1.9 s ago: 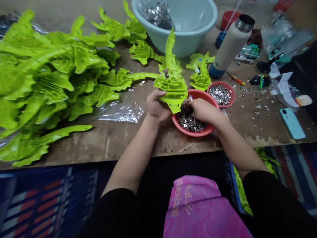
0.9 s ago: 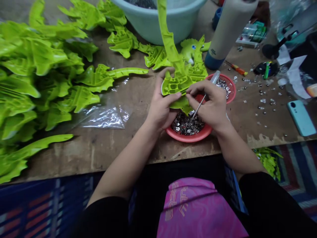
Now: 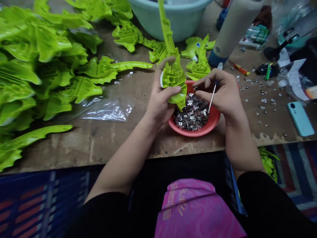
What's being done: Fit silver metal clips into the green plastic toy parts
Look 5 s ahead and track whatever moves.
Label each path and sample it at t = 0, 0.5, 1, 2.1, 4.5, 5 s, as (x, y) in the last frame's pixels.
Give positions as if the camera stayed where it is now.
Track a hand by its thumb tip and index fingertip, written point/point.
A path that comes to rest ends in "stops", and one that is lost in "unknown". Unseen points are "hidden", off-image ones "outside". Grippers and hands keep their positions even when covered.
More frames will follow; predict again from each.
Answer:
green plastic toy part: (173, 74) (169, 74) (170, 75) (185, 84) hidden (183, 80)
small blue-handled screwdriver: (214, 91) (200, 97) (209, 95) (213, 93) hidden (229, 81)
left hand: (183, 89)/(174, 60) (180, 86)/(164, 56) (180, 87)/(166, 61) (192, 101)/(186, 75) unknown
right hand: (194, 94)/(206, 89) (192, 110)/(191, 105) (197, 94)/(198, 93) (190, 88)/(207, 87) unknown

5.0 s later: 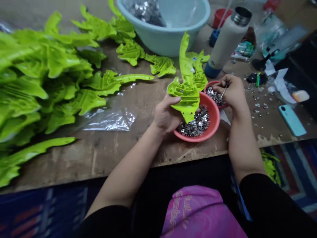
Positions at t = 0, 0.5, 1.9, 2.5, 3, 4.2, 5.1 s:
green plastic toy part: (186, 91) (195, 105) (191, 98) (194, 101) (193, 101) (196, 102) (230, 68)
small blue-handled screwdriver: (225, 89) (223, 101) hidden hidden hidden (215, 83) (304, 172)
left hand: (183, 100)/(188, 82) (190, 113)/(196, 92) (191, 101)/(182, 89) (198, 102)/(189, 94) unknown
right hand: (214, 92)/(224, 88) (202, 93)/(218, 99) (201, 94)/(202, 100) (194, 105)/(204, 101) (196, 101)/(204, 96) (205, 84)/(200, 94) (248, 77)/(249, 88)

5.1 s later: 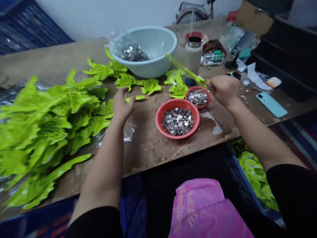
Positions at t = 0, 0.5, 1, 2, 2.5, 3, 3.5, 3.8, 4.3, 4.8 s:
green plastic toy part: (194, 76) (298, 189) hidden hidden hidden hidden hidden hidden hidden hidden
green plastic toy part: (112, 104) (111, 94) (192, 142) (157, 99) (153, 98) (167, 100) (165, 99) (166, 101) stops
small blue-handled screwdriver: (259, 142) outside (295, 151) hidden hidden (186, 92) (179, 97) stops
left hand: (135, 96)/(133, 95) (128, 96)/(129, 96) (215, 187)/(213, 185) (161, 108)/(155, 97) (159, 105)/(152, 97) (174, 111)/(166, 103) (172, 109)/(168, 102) (173, 112)/(168, 102) (174, 115)/(167, 104) unknown
right hand: (208, 79)/(215, 87) outside/(298, 174) (290, 143)/(258, 139) (183, 109)/(187, 111) (187, 120)/(187, 125) (173, 102)/(173, 104) (171, 104)/(172, 107) (170, 104)/(174, 109) (170, 104)/(174, 107) (170, 107)/(174, 109)

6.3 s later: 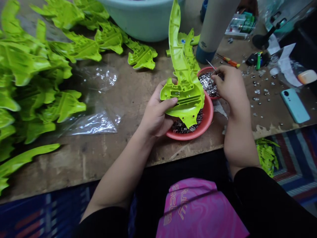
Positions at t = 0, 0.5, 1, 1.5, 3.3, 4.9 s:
green plastic toy part: (184, 96) (192, 96) (182, 93) (181, 90) (184, 97) (182, 95)
small blue-handled screwdriver: (215, 69) (212, 74) (206, 82) (200, 84) (204, 70) (207, 81)
silver metal clip: hidden hidden (185, 92) (179, 93) (175, 87) hidden
left hand: (181, 100)/(174, 83) (187, 102)/(180, 83) (182, 96)/(178, 82) (183, 95)/(179, 83) (177, 105)/(181, 88) (178, 94)/(173, 84)
right hand: (213, 79)/(210, 79) (211, 81)/(207, 81) (184, 95)/(185, 94) (182, 94)/(180, 94) (175, 100)/(175, 93) (184, 85)/(191, 82)

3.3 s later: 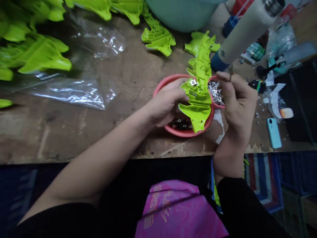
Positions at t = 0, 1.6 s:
small blue-handled screwdriver: (231, 75) (223, 88)
left hand: (189, 101)/(197, 86) (194, 90)/(190, 79)
right hand: (191, 96)/(192, 88) (202, 84)/(205, 84)

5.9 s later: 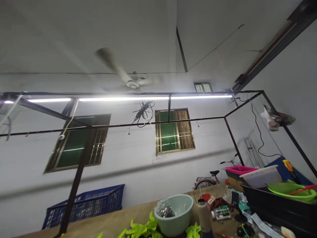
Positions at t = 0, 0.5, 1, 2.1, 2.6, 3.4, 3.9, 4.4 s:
green plastic toy part: hidden hidden (161, 235) outside outside outside outside outside
small blue-handled screwdriver: hidden hidden hidden outside outside outside (223, 234) (222, 234)

